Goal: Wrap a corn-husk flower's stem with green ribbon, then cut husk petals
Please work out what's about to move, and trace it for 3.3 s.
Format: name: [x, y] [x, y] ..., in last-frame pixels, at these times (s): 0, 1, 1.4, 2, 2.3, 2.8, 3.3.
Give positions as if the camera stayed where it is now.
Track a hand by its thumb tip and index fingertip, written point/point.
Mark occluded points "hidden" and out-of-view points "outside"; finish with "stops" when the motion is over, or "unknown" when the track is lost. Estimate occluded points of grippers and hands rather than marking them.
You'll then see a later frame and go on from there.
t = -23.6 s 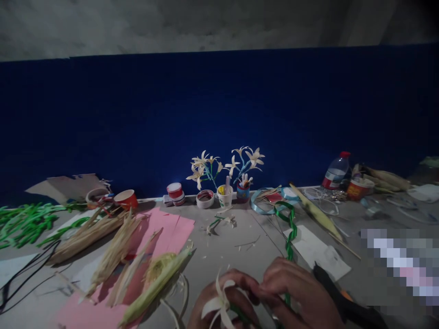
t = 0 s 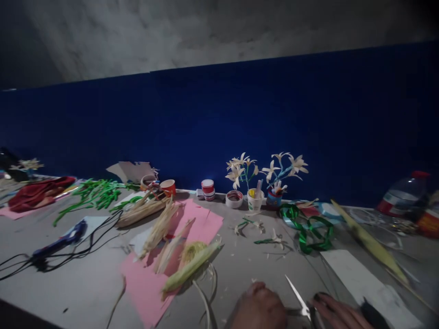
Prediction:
pale dried corn husk: [172, 248] [193, 230] [249, 252] [247, 270] [247, 272] [249, 273] [185, 229]
thin corn husk strip: hidden hidden hidden hidden hidden [266, 279] [305, 262]
left hand: [288, 325]/[286, 322] [193, 251]/[196, 259] [242, 287]/[244, 273] [258, 279]/[255, 267] [256, 281]/[258, 275] [259, 292]/[262, 285] [188, 229]/[185, 217]

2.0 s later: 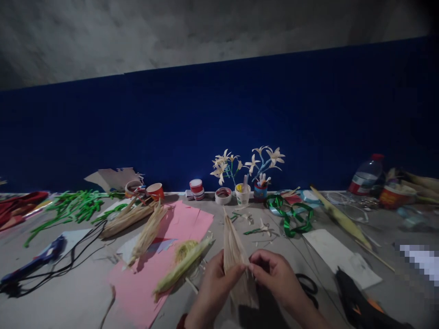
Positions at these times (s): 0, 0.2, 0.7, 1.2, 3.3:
black-handled scissors: [303, 285] [303, 285] [303, 285] [303, 285] [289, 274]
pale dried corn husk: [235, 258] [236, 260] [238, 261] [173, 229] [179, 230]
thin corn husk strip: hidden hidden [253, 264] [287, 243] [235, 255]
left hand: [245, 264]/[243, 254] [243, 266]/[246, 260] [246, 275]/[249, 269] [177, 228]/[174, 217] [218, 275]/[219, 285]
right hand: [248, 265]/[252, 270] [249, 268]/[254, 274] [257, 259]/[259, 263] [284, 245]/[291, 256] [280, 283]/[282, 292]

